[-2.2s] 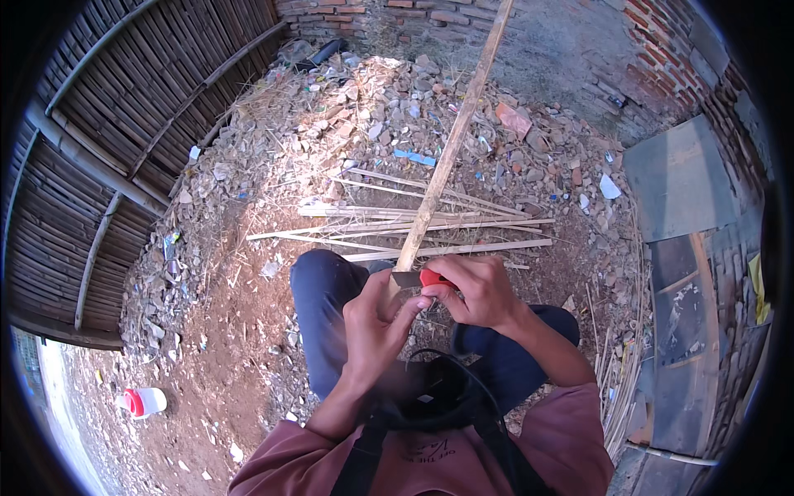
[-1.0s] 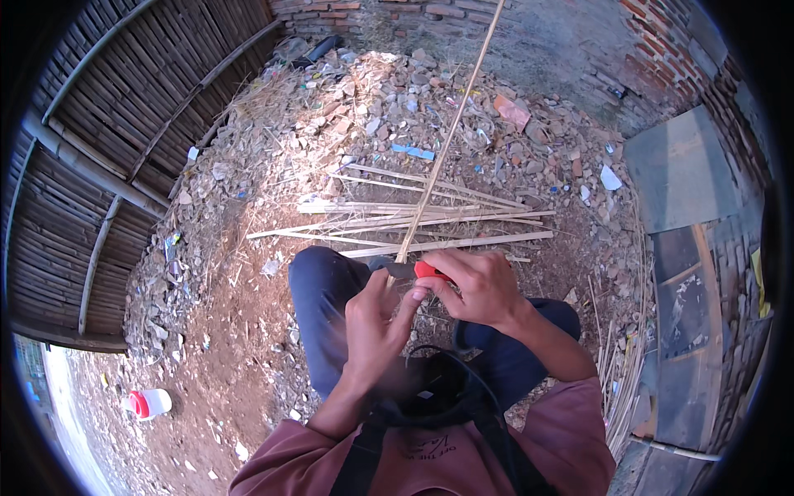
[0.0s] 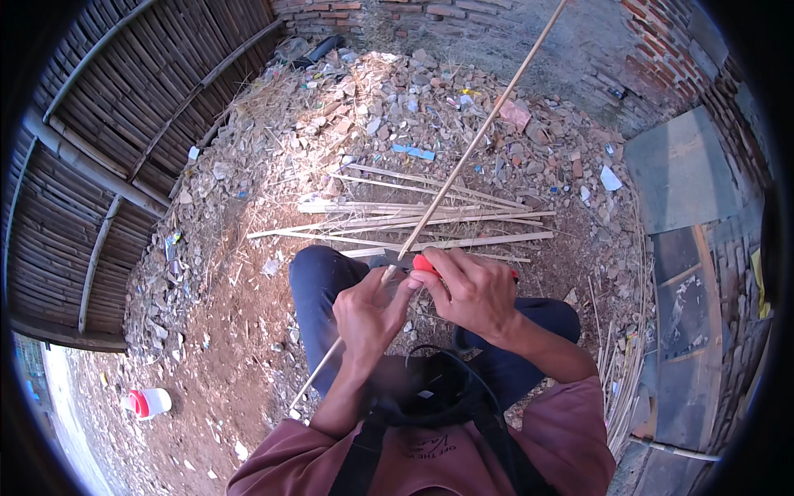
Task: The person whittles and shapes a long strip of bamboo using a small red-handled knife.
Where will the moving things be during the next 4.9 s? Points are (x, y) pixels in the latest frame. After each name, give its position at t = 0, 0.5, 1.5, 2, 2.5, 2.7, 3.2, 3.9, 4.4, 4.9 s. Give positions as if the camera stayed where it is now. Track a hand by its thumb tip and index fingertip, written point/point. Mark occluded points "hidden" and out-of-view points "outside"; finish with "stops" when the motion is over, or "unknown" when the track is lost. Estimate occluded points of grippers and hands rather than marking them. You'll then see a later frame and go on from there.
long bamboo strip: (437, 201) (422, 222) (436, 176) (434, 177) (429, 179) (427, 182) (419, 179) (424, 189) (424, 192) (423, 197)
small red-handled knife: (422, 263) (492, 188) (424, 273) (421, 279) (419, 276) (418, 275) (423, 264) (419, 269) (423, 262) (432, 248)
left hand: (414, 276)/(393, 286) (403, 282)/(381, 295) (420, 294)/(398, 284) (420, 292)/(394, 288) (412, 285)/(394, 291) (409, 284)/(394, 289) (409, 280)/(394, 282) (410, 277)/(385, 301) (411, 277)/(394, 287) (406, 284)/(394, 286)
right hand: (414, 276)/(428, 261) (487, 195)/(494, 186) (417, 285)/(423, 268) (417, 290)/(423, 271) (414, 288)/(424, 270) (415, 286)/(423, 267) (419, 274)/(427, 259) (413, 281)/(424, 265) (417, 274)/(427, 257) (424, 258)/(435, 244)

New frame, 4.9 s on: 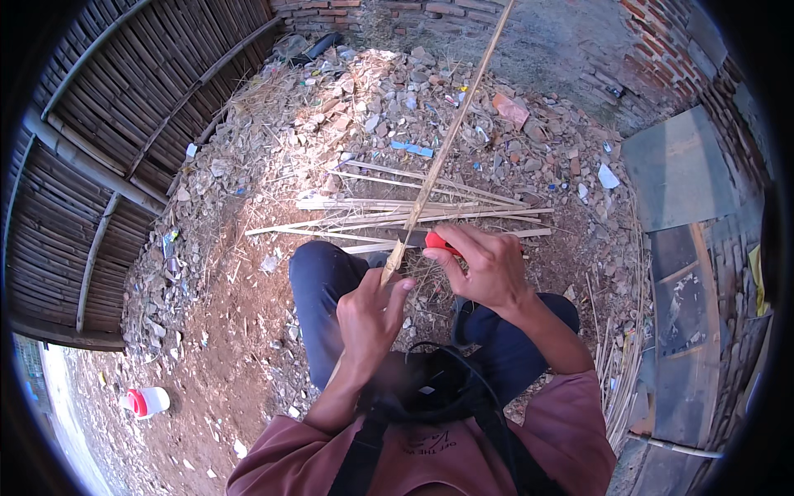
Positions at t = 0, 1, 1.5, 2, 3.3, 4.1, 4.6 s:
long bamboo strip: (424, 192) (412, 217) (417, 188) (432, 176) (429, 184) (429, 186) (426, 215)
small red-handled knife: (434, 242) (556, 147) (489, 194) (422, 264) (425, 252) (427, 248) (462, 200)
left hand: (408, 278)/(395, 280) (388, 313)/(376, 303) (391, 290)/(378, 280) (419, 289)/(399, 275) (407, 276)/(389, 265) (396, 278)/(384, 268) (393, 294)/(385, 289)
right hand: (427, 252)/(437, 238) (549, 148)/(550, 150) (480, 201)/(486, 196) (417, 280)/(422, 261) (420, 267)/(428, 247) (421, 262)/(427, 243) (453, 209)/(459, 198)

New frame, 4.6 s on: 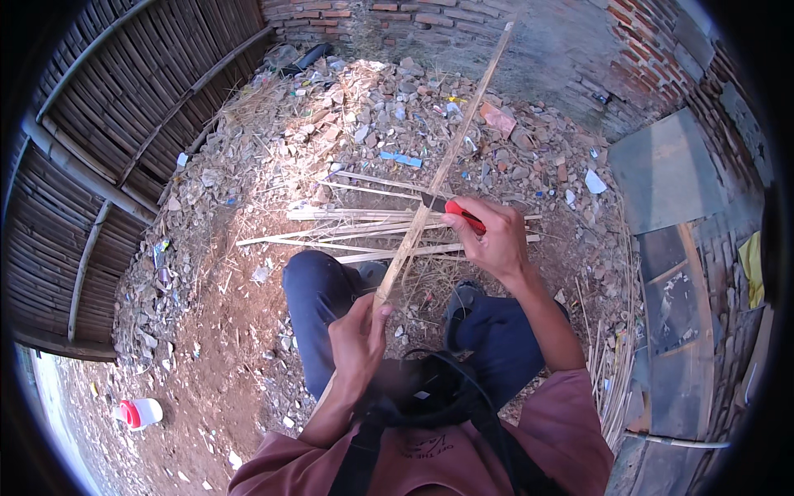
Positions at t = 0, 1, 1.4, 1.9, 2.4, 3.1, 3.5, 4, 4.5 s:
long bamboo strip: (418, 223) (389, 199) (435, 200) (437, 201) (417, 177) (422, 183) (414, 184) (408, 185) (409, 193)
small red-handled knife: (453, 208) (495, 152) (450, 207) (457, 205) (423, 250) (400, 282) (397, 284) (396, 277) (401, 266)
left hand: (387, 301)/(379, 296) (354, 299)/(368, 309) (378, 293)/(402, 314) (393, 294)/(403, 307) (409, 301)/(391, 301) (415, 305)/(413, 297) (409, 303)/(412, 300) (407, 293)/(408, 291) (409, 277)/(402, 290)
right hand: (444, 217)/(450, 206) (478, 155)/(470, 145) (426, 222)/(415, 213) (437, 219)/(423, 217) (418, 259)/(421, 243) (397, 295)/(400, 271) (399, 294)/(396, 271) (402, 288)/(394, 263) (404, 280)/(402, 253)

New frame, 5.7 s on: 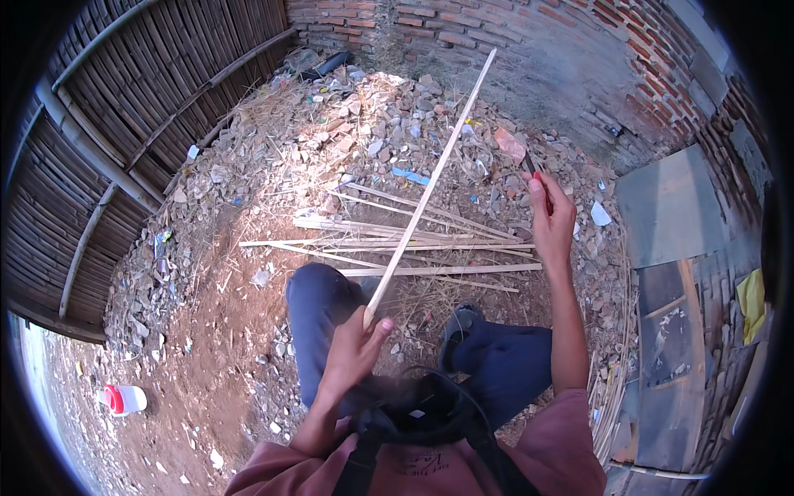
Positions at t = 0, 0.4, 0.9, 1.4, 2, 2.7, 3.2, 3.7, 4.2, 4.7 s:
long bamboo strip: (413, 223) (425, 191) (425, 196) (421, 197) (429, 225) (432, 196) (428, 199) (427, 193) (427, 188) (430, 225)
small red-handled knife: (536, 177) (422, 282) (406, 293) (405, 287) (526, 183) (410, 292) (409, 294) (407, 288) (412, 273) (530, 180)
left hand: (395, 320)/(373, 332) (412, 309)/(386, 312) (411, 307)/(393, 302) (408, 298)/(394, 294) (404, 321)/(383, 336) (411, 311)/(395, 306) (411, 306)/(397, 305) (411, 298)/(403, 296) (413, 285)/(401, 294) (401, 319)/(382, 334)
right hand: (530, 182)/(531, 176) (418, 287)/(426, 272) (408, 304)/(408, 286) (403, 297)/(408, 274) (515, 186)/(517, 183) (405, 304)/(411, 288) (409, 303)/(411, 289) (406, 296)/(410, 282) (406, 283)/(413, 264) (524, 184)/(518, 184)

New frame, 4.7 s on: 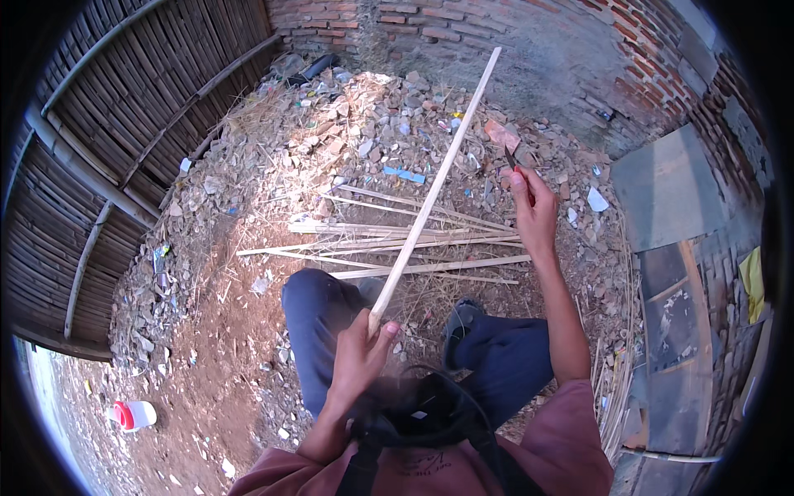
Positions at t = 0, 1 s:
long bamboo strip: (419, 223) (405, 197)
small red-handled knife: (519, 171) (396, 293)
left hand: (396, 319)/(379, 336) (406, 306)/(388, 302)
right hand: (512, 175)/(506, 176) (402, 302)/(397, 284)

